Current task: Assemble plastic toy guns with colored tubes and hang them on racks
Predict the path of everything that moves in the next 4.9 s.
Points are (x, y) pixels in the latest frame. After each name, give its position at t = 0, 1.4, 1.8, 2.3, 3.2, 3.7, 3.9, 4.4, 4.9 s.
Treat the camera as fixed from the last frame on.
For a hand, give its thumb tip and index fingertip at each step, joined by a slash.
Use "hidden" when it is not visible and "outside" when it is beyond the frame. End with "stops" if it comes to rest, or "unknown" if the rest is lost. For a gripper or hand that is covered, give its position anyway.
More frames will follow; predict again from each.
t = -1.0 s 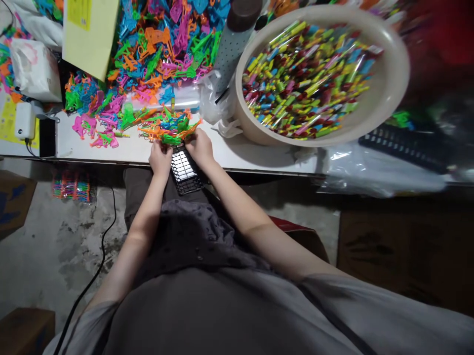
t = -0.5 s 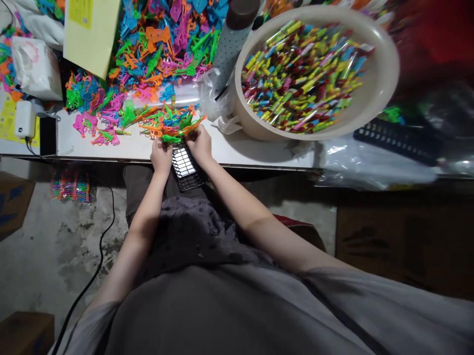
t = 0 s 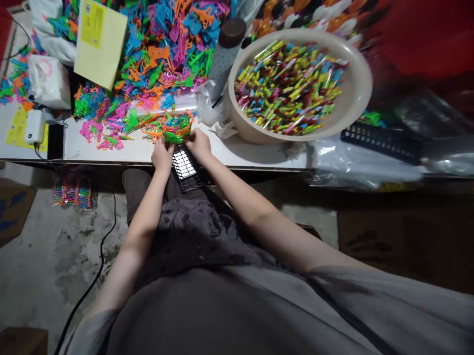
green toy gun with orange tip: hidden hidden (132, 171) (129, 201) (153, 179) (168, 147) (178, 143) (176, 140) (181, 142)
pink toy gun with orange tip: hidden (160, 140) (160, 140) (149, 146) (224, 143) (203, 142) (198, 143) (199, 141) (200, 139)
left hand: (170, 146)/(167, 142) (154, 149)/(156, 143) (125, 173)/(119, 174) (135, 200)/(128, 196) (158, 186)/(154, 182) (175, 152)/(168, 150) (177, 146)/(170, 144) (175, 143)/(170, 142) (179, 146)/(173, 143)
right hand: (185, 141)/(188, 140) (204, 146)/(202, 141) (181, 160)/(175, 156) (155, 159)/(151, 150) (203, 148)/(208, 148) (197, 147)/(201, 144) (194, 146)/(198, 143) stops

